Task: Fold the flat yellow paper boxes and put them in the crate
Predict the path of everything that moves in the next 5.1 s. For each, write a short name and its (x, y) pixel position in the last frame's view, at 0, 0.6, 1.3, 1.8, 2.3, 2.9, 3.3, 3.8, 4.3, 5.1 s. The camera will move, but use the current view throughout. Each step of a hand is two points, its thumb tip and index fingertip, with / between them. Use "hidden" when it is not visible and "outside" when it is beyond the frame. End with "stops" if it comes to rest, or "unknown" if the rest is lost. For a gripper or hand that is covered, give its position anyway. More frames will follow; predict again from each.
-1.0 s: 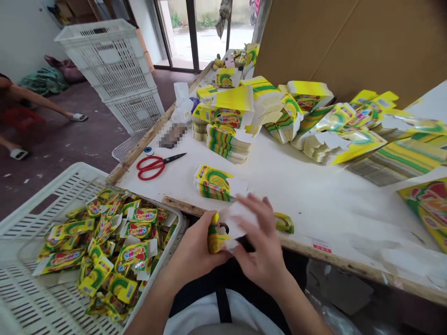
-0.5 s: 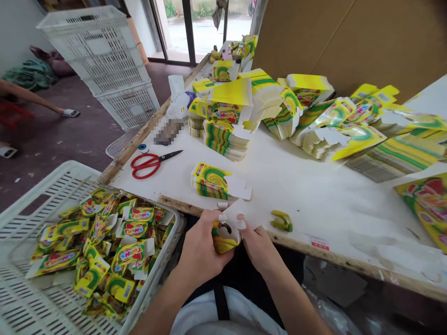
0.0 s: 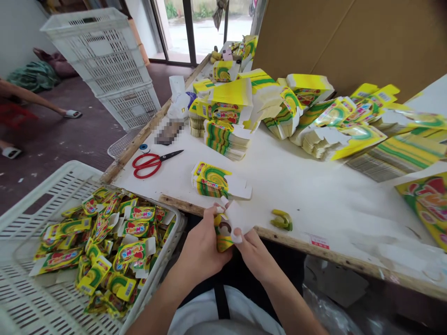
yellow paper box: (224, 232) (211, 221) (215, 223) (215, 222) (128, 212) (109, 240) stops
yellow paper box: (216, 178) (216, 178) (216, 178) (216, 178) (215, 177) (205, 179) (166, 224) (203, 221) (217, 235) (206, 216)
left hand: (225, 243)/(225, 213) (202, 212)/(189, 202) (205, 213)/(193, 202) (206, 211)/(196, 201) (123, 205)/(103, 202) (188, 212)/(184, 200) (136, 222)/(175, 209) (178, 219)/(184, 197) (230, 247)/(216, 211) (212, 230)/(187, 205)
right hand: (228, 227)/(214, 206) (232, 225)/(236, 197) (234, 232)/(222, 223) (232, 234)/(228, 218) (230, 193)/(229, 185) (221, 198)/(224, 181) (189, 255)/(192, 227) (233, 218)/(220, 219) (232, 224)/(236, 195) (231, 227)/(222, 209)

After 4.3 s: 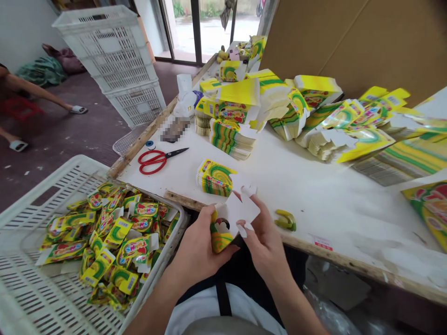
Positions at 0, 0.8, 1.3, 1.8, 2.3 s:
yellow paper box: (225, 230) (213, 212) (219, 215) (218, 213) hidden
left hand: (235, 244)/(222, 208) (218, 226)/(193, 201) (210, 211)/(202, 201) (208, 208)/(204, 202) (142, 200)/(134, 199)
right hand: (238, 221)/(243, 192) (237, 224)/(229, 206) (237, 223)/(228, 212) (229, 222)/(231, 206) (230, 189)/(227, 175)

